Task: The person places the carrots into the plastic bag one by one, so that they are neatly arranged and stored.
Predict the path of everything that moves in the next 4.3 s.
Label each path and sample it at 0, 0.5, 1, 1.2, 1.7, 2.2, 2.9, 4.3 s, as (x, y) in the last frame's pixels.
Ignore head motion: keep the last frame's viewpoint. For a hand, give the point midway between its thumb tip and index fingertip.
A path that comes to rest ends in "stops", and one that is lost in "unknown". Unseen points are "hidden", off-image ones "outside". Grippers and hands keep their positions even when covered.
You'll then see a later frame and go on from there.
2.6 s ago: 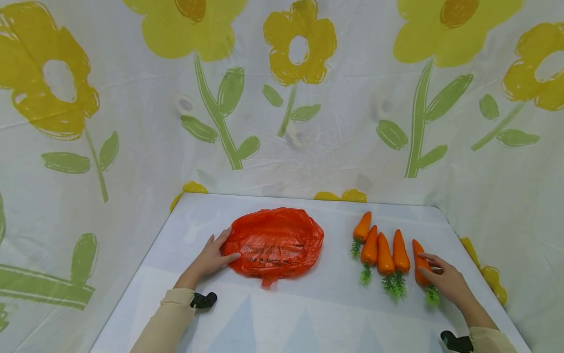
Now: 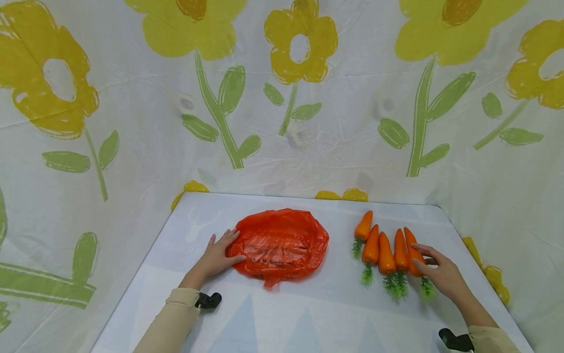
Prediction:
orange carrot with green leaves: (414, 254) (409, 251) (401, 248) (397, 248) (388, 246) (382, 246) (373, 246) (356, 245)
right hand: (411, 254) (406, 251) (397, 249) (395, 248) (386, 245) (379, 245) (369, 244) (352, 245)

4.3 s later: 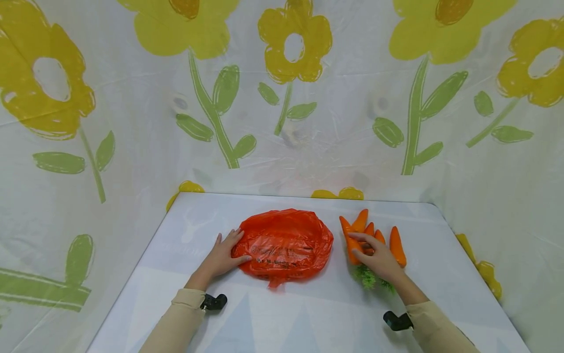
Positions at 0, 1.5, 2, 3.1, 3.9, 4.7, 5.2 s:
orange carrot with green leaves: (352, 243) (341, 242) (339, 241) (331, 240) (325, 242) (319, 245) (316, 246)
right hand: (348, 243) (337, 242) (335, 242) (327, 243) (321, 244) (315, 247) (311, 248)

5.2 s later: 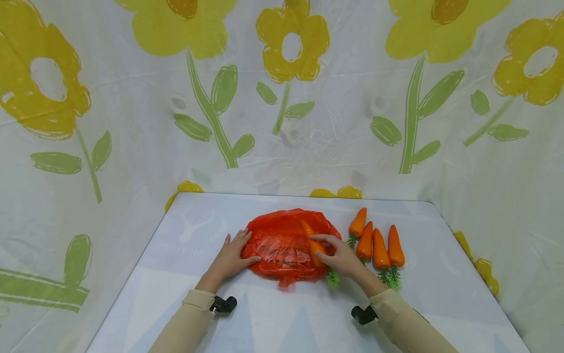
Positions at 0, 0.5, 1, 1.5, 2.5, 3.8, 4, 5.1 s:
orange carrot with green leaves: (315, 245) (311, 245) (306, 245) (301, 246) (289, 248) (275, 246) (274, 246) (268, 244)
right hand: (310, 247) (306, 247) (301, 247) (297, 248) (284, 250) (269, 246) (268, 245) (262, 245)

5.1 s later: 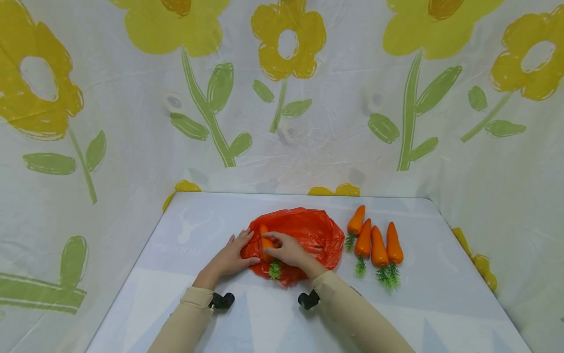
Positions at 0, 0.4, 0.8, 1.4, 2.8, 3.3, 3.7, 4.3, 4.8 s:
right hand: (260, 244) (261, 246) (259, 247) (262, 246) (275, 244) (280, 242) (285, 241) (290, 241) (294, 240)

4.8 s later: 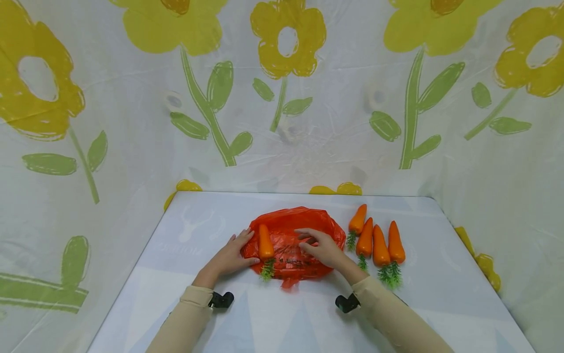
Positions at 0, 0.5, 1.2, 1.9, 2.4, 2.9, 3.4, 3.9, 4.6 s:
right hand: (295, 239) (299, 238) (307, 236) (317, 237) (322, 236) (327, 236) (334, 236) (341, 235) (352, 233)

